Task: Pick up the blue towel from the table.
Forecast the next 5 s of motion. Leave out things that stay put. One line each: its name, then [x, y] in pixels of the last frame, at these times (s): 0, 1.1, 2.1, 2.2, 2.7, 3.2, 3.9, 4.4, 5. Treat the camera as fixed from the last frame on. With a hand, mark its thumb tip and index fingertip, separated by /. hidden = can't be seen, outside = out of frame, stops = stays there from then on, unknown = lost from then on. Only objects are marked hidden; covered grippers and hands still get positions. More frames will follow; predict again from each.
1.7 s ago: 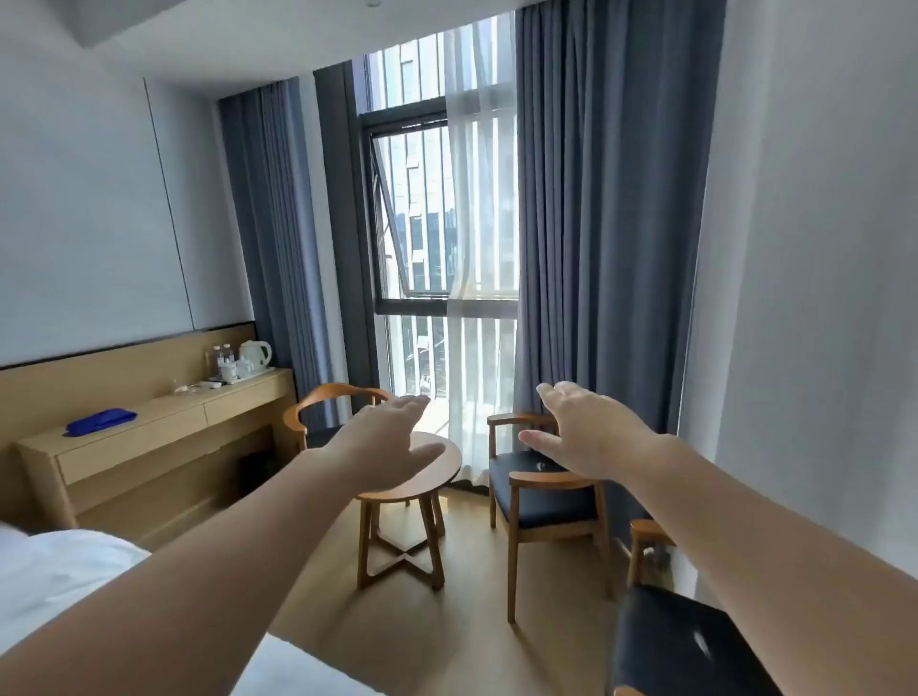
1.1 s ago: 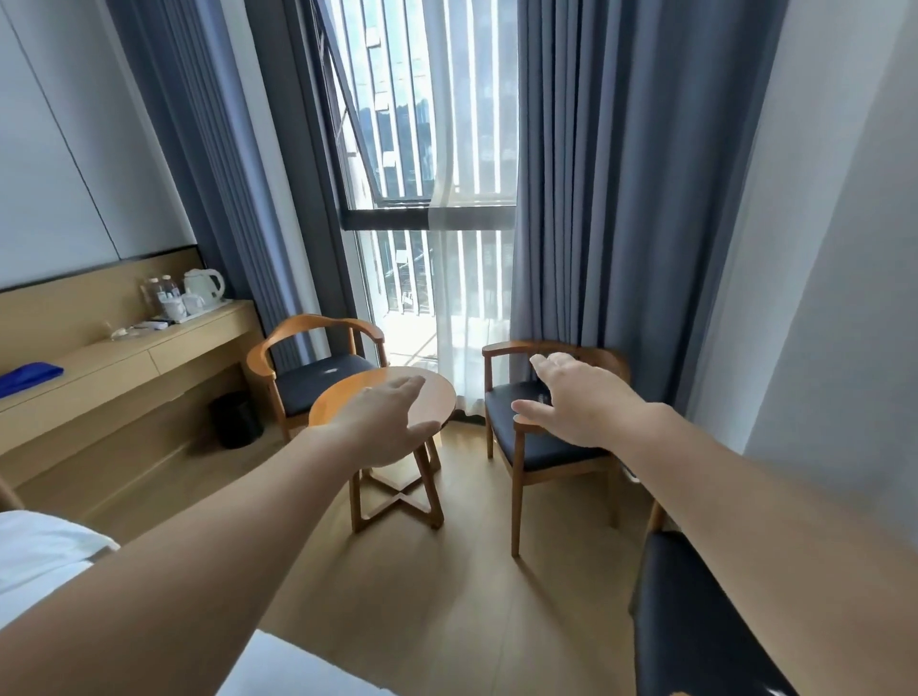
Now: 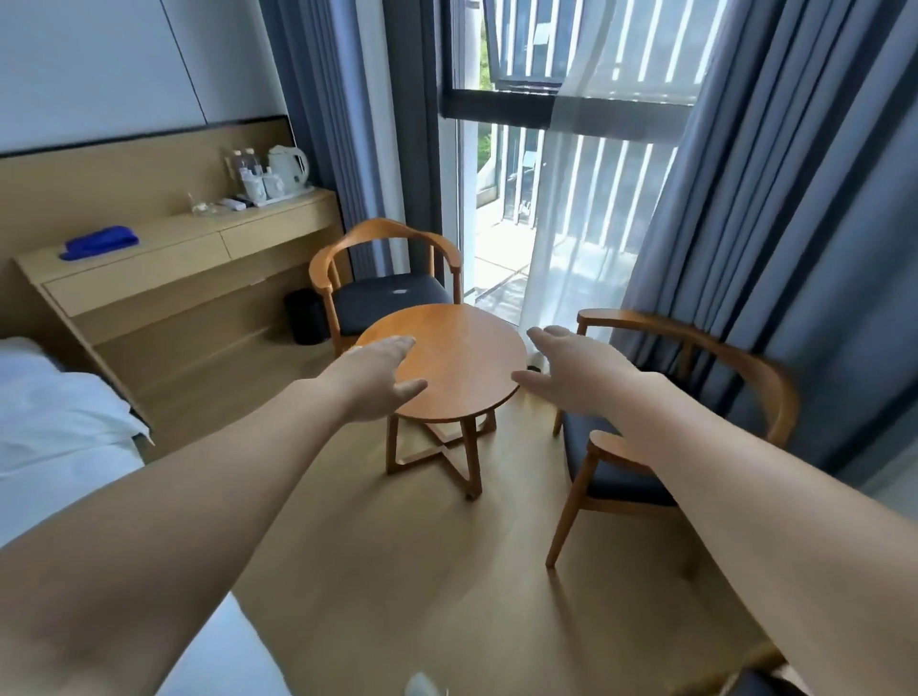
blue towel: [99, 243] [99, 243] [99, 243] [99, 243] [99, 243] [99, 243] [96, 239] [96, 235] [111, 201]
left hand: [431, 383]/[415, 330] [229, 264]/[205, 250] [78, 238]/[60, 228] [74, 237]/[57, 227] [83, 221]/[68, 215] [76, 212]/[63, 206] [71, 235]/[73, 229] [78, 219]/[81, 213] [94, 187]/[101, 185]
right hand: [511, 371]/[526, 324] [276, 239]/[276, 227] [130, 221]/[135, 213] [126, 220]/[131, 212] [124, 209]/[125, 201] [111, 208]/[113, 203] [111, 236]/[120, 240] [118, 226]/[116, 225] [112, 180]/[104, 182]

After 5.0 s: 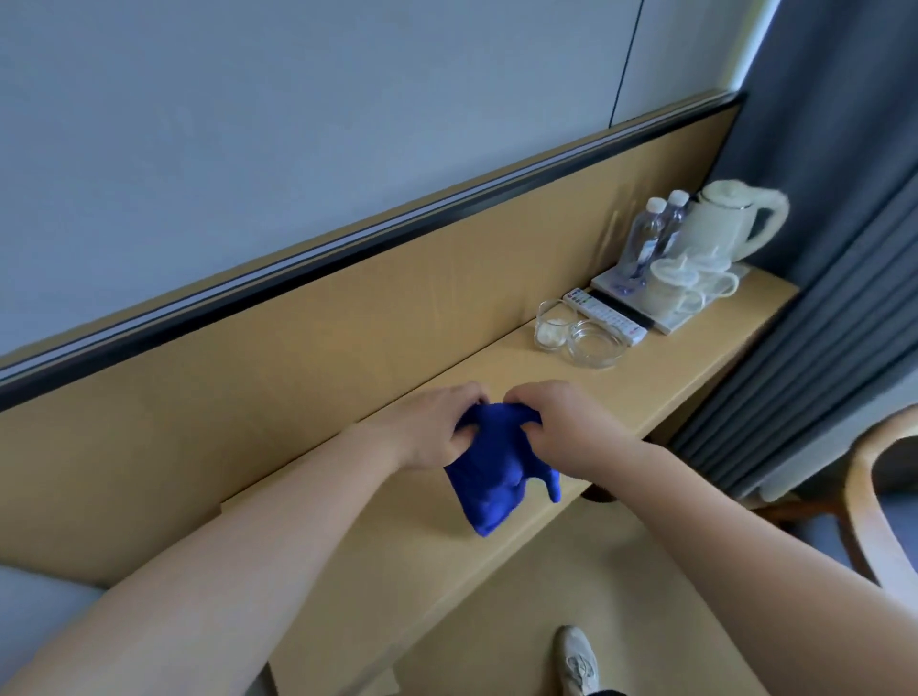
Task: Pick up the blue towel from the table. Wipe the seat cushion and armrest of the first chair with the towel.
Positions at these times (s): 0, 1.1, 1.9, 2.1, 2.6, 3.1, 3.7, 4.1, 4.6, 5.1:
blue towel: [499, 459] outside outside outside outside outside [903, 544] [891, 552] [845, 521] [831, 519]
left hand: [471, 429]/[487, 419] outside outside outside outside [915, 519]/outside [892, 515]/[874, 485] [884, 507]/[862, 480] stops
right hand: [536, 423]/[501, 418] outside outside outside outside outside [909, 579]/[890, 524] [915, 569]/[883, 536] [841, 529]/[835, 494] [845, 540]/[822, 507]

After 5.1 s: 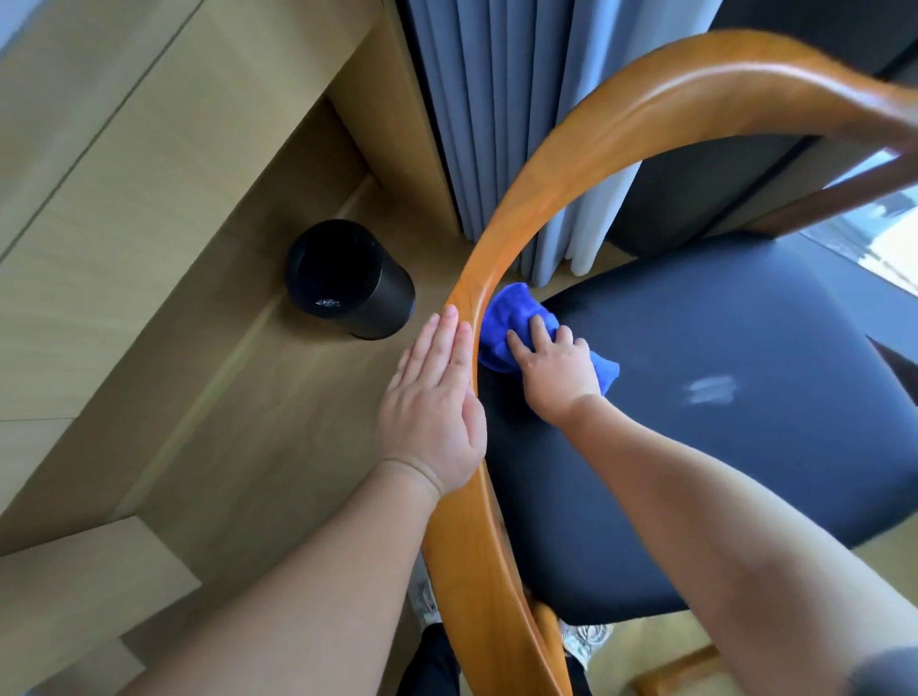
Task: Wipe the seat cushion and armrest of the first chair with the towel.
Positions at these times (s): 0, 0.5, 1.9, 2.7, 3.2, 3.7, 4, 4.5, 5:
blue towel: [534, 340] [541, 470] [588, 568] [609, 393] [611, 581] [647, 580] [667, 500] [629, 351] [566, 315]
left hand: [465, 387]/[462, 323] [466, 385]/[462, 323] [473, 382]/[467, 320] [522, 481]/[528, 441] [526, 487]/[537, 452] [533, 491]/[543, 456] [544, 487]/[558, 447] [525, 283]/[549, 236] [523, 242]/[543, 145]
right hand: [532, 375]/[514, 330] [533, 529]/[503, 489] [611, 629]/[563, 580] [615, 412]/[592, 379] [623, 647]/[591, 590] [647, 631]/[633, 575] [673, 545]/[662, 501] [634, 387]/[625, 348] [559, 343]/[547, 307]

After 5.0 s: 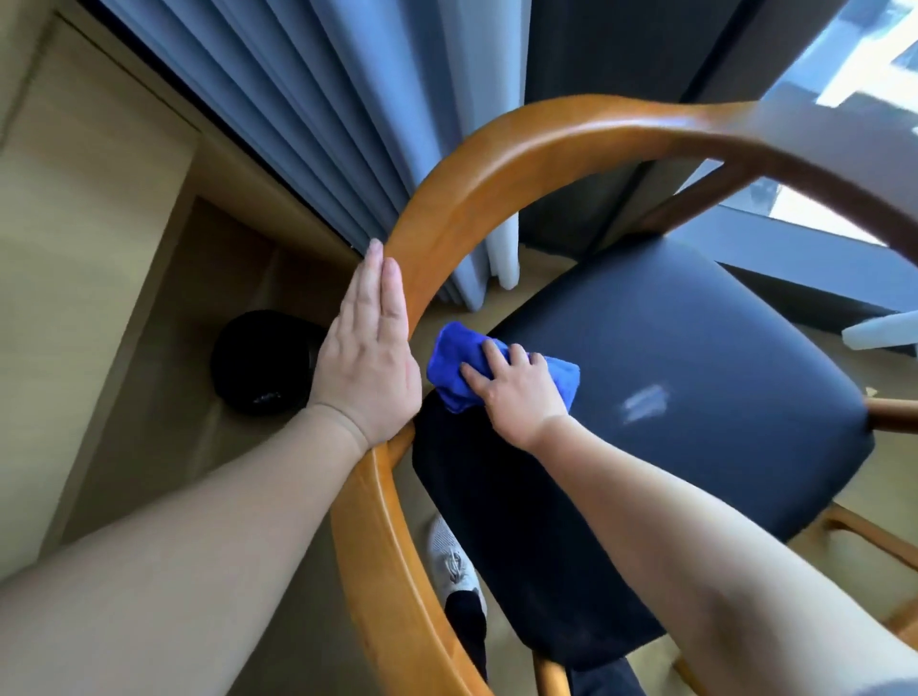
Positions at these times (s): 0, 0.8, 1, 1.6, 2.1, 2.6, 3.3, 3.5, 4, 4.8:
blue towel: [488, 369] [634, 254] [549, 303] [526, 417] [696, 349] [554, 433] [715, 426] [734, 421] [614, 539] [781, 501]
left hand: [403, 345]/[385, 255] [434, 384]/[438, 389] [432, 389]/[422, 399] [430, 391]/[418, 402] [429, 390]/[423, 396] [447, 475]/[449, 478] [450, 497]/[443, 511] [448, 497]/[443, 512] [506, 511]/[504, 511] [552, 512]/[546, 512]
right hand: [488, 400]/[467, 366] [641, 279]/[628, 240] [560, 349]/[544, 300] [538, 473]/[519, 422] [720, 401]/[706, 354] [569, 483]/[557, 432] [741, 489]/[726, 437] [752, 472]/[744, 420] [600, 597]/[612, 538] [777, 534]/[806, 486]

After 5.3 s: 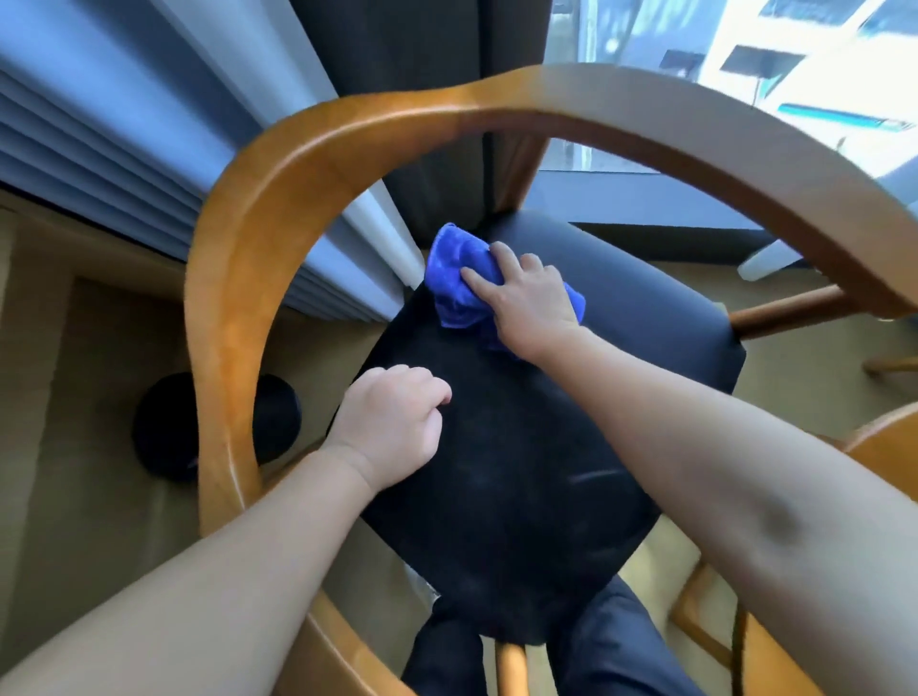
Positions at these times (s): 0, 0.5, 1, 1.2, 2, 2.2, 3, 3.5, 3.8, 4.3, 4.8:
blue towel: [480, 284] [474, 286] [576, 250] [612, 268] [713, 361] [707, 419] [528, 233] [578, 319] [581, 437] [563, 566] outside
left hand: [424, 406]/[437, 409] [422, 371]/[433, 376] [458, 356]/[468, 364] [481, 361]/[489, 369] [504, 369]/[509, 376] [465, 361]/[476, 364] [399, 343]/[415, 340] [417, 362]/[435, 357] [394, 391]/[414, 384] [170, 592]/[213, 561] outside
right hand: [500, 320]/[470, 276] [488, 305]/[464, 271] [587, 274]/[584, 230] [620, 290]/[621, 247] [709, 392]/[738, 355] [709, 436]/[724, 410] [522, 267]/[522, 234] [593, 366]/[581, 341] [617, 489]/[586, 452] [553, 577]/[536, 535] outside

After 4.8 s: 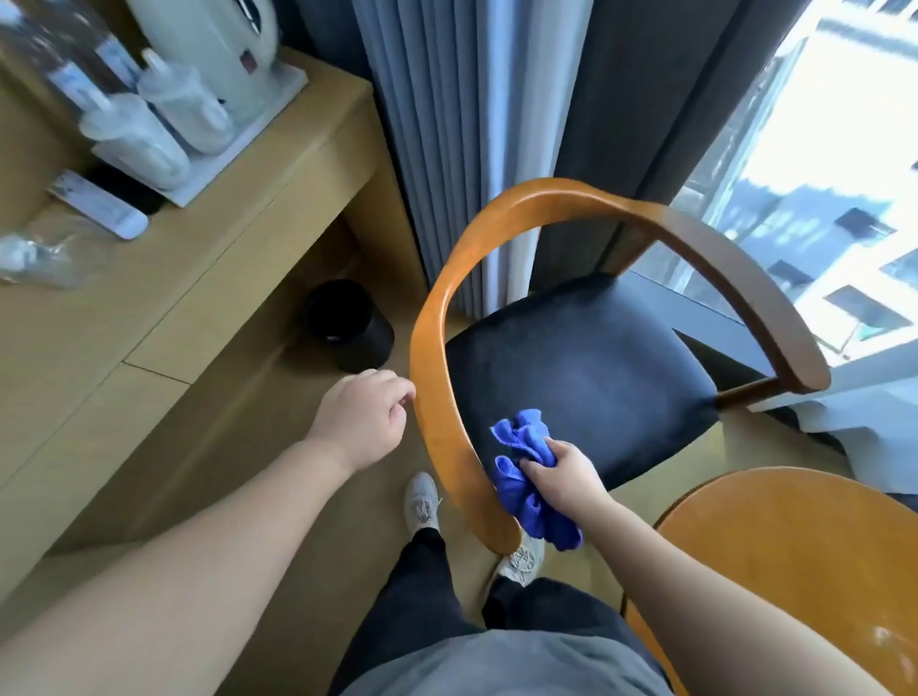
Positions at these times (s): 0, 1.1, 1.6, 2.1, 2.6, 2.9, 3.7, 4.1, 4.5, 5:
blue towel: [531, 471] [487, 501] [465, 497] [444, 447] [445, 442] [435, 421] [426, 303] [425, 292] [424, 297] [431, 301]
left hand: [395, 397]/[409, 393] [347, 459]/[366, 458] [350, 441]/[371, 438] [354, 432]/[372, 428] [352, 395]/[371, 395] [355, 372]/[372, 374] [342, 340]/[358, 340] [357, 330]/[372, 330] [363, 319]/[376, 320] [377, 299]/[390, 297]
right hand: [527, 462]/[530, 471] [454, 547]/[501, 471] [442, 507]/[481, 479] [417, 449]/[465, 424] [423, 469]/[471, 414] [415, 430]/[457, 402] [402, 294]/[459, 300] [421, 293]/[470, 271] [464, 314]/[409, 293] [455, 315]/[403, 308]

